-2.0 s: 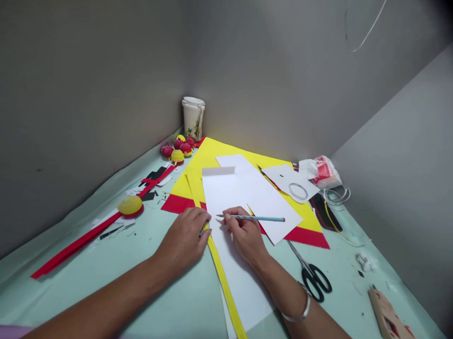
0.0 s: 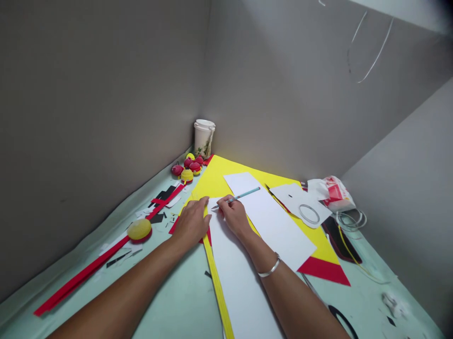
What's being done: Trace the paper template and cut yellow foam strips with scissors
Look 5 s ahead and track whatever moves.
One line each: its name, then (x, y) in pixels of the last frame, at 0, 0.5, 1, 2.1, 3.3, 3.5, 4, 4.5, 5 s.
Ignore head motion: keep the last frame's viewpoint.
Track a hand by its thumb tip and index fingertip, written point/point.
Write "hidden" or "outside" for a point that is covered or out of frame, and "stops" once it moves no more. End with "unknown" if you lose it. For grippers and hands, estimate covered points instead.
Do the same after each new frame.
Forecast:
light blue pencil: (236, 198) (236, 198) (235, 198) (235, 197) (233, 197) (233, 198) (250, 205) (238, 300) (235, 298)
long yellow strip: (212, 263) (212, 265) (212, 265) (212, 265) (213, 266) (213, 266) (218, 262) (228, 275) (233, 281)
left hand: (209, 214)/(210, 200) (209, 214)/(210, 202) (209, 214)/(210, 203) (209, 215)/(211, 204) (209, 214)/(210, 203) (210, 214)/(211, 203) (202, 211)/(206, 197) (196, 205)/(203, 193) (197, 203)/(197, 191)
right hand: (222, 201)/(221, 209) (222, 202)/(220, 209) (221, 202)/(220, 209) (221, 200)/(218, 207) (219, 198)/(214, 202) (218, 197)/(215, 198) (238, 193)/(233, 188) (235, 278)/(229, 268) (242, 280)/(233, 266)

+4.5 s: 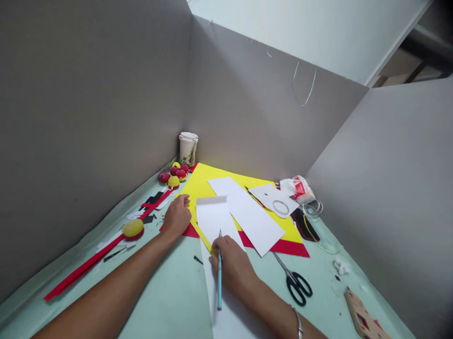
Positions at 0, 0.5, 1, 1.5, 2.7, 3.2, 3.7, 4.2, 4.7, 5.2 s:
light blue pencil: (219, 270) (217, 269) (221, 278) (282, 240) (265, 225) (269, 221) stops
long yellow strip: (210, 250) (214, 252) (216, 258) (258, 223) (264, 204) (268, 210) stops
black-handled scissors: (291, 277) (291, 277) (291, 277) (291, 277) (291, 277) (291, 277) (293, 273) (300, 319) outside outside
left hand: (184, 207)/(189, 196) (184, 205)/(184, 195) (183, 202)/(184, 193) (181, 199)/(181, 190) (218, 230)/(195, 248) unknown
right hand: (218, 260)/(213, 253) (224, 262)/(216, 252) (228, 271)/(219, 259) (263, 232)/(266, 228) (265, 214)/(267, 210) (289, 259)/(289, 248) (300, 287)/(293, 272) (301, 325)/(297, 307) outside outside/(247, 337)

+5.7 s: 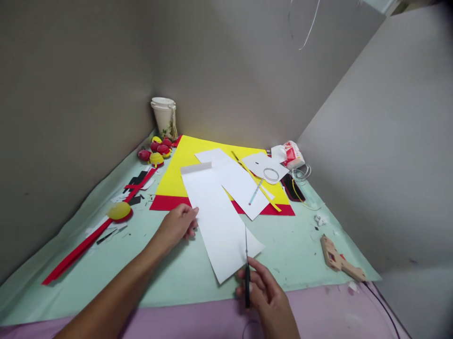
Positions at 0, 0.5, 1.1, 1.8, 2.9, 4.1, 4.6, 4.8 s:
white paper sheet with folded end: (215, 218) (219, 213) (219, 213) (216, 208) (210, 201) (210, 206) stops
black-handled scissors: (247, 268) (256, 263) (266, 263) (246, 254) hidden hidden hidden hidden
left hand: (201, 208)/(194, 218) (219, 244)/(217, 253) (201, 222)/(196, 222) (209, 223)/(210, 228) (219, 242)/(221, 236) (216, 250)/(217, 244) stops
right hand: (249, 277)/(248, 260) (253, 271)/(251, 256) (260, 265)/(256, 254) (238, 258)/(240, 246) unknown

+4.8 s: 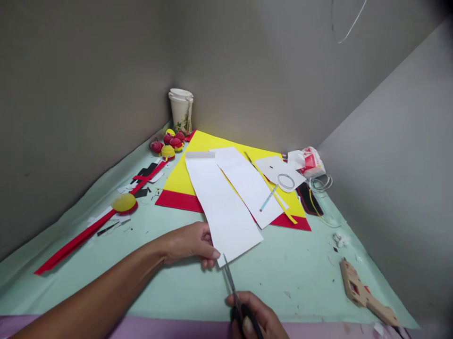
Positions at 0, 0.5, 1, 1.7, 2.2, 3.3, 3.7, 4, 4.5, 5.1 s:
left hand: (221, 259)/(225, 252) (222, 261)/(223, 255) (222, 260)/(223, 254) (222, 260)/(223, 253) (222, 260)/(223, 254) (220, 250)/(221, 248) (220, 251)/(220, 248) (221, 253)/(222, 251) (222, 253)/(222, 252) (222, 249)/(219, 249)

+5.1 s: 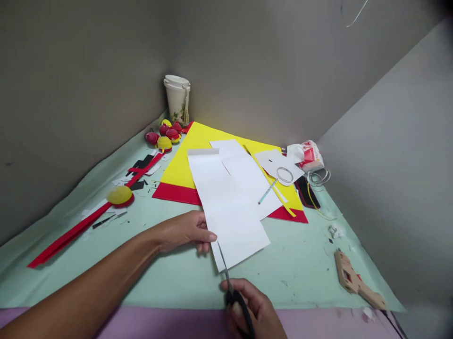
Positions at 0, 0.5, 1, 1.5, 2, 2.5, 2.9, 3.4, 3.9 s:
right hand: (233, 304)/(220, 292) (230, 303)/(220, 292) (228, 302)/(220, 291) (228, 300)/(219, 290) (226, 305)/(229, 288) (225, 305)/(223, 269) (227, 301)/(221, 271) (228, 302)/(221, 271) (228, 295)/(220, 265)

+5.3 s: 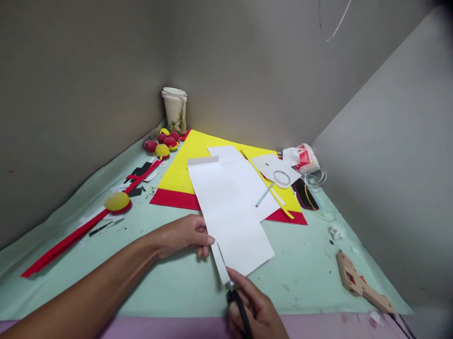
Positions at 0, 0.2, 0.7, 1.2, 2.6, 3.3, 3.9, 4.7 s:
white paper sheet with folded end: (224, 216) (224, 215) (226, 218) (228, 219) (227, 222) (229, 225) stops
black-handled scissors: (231, 289) (231, 290) (232, 289) (232, 289) (233, 291) (236, 293) stops
left hand: (217, 244)/(217, 243) (216, 245)/(217, 243) (218, 246)/(217, 247) (219, 250)/(219, 252) (221, 246)/(221, 246) (222, 248)/(221, 250) (221, 245)/(220, 244) (221, 249)/(221, 249)

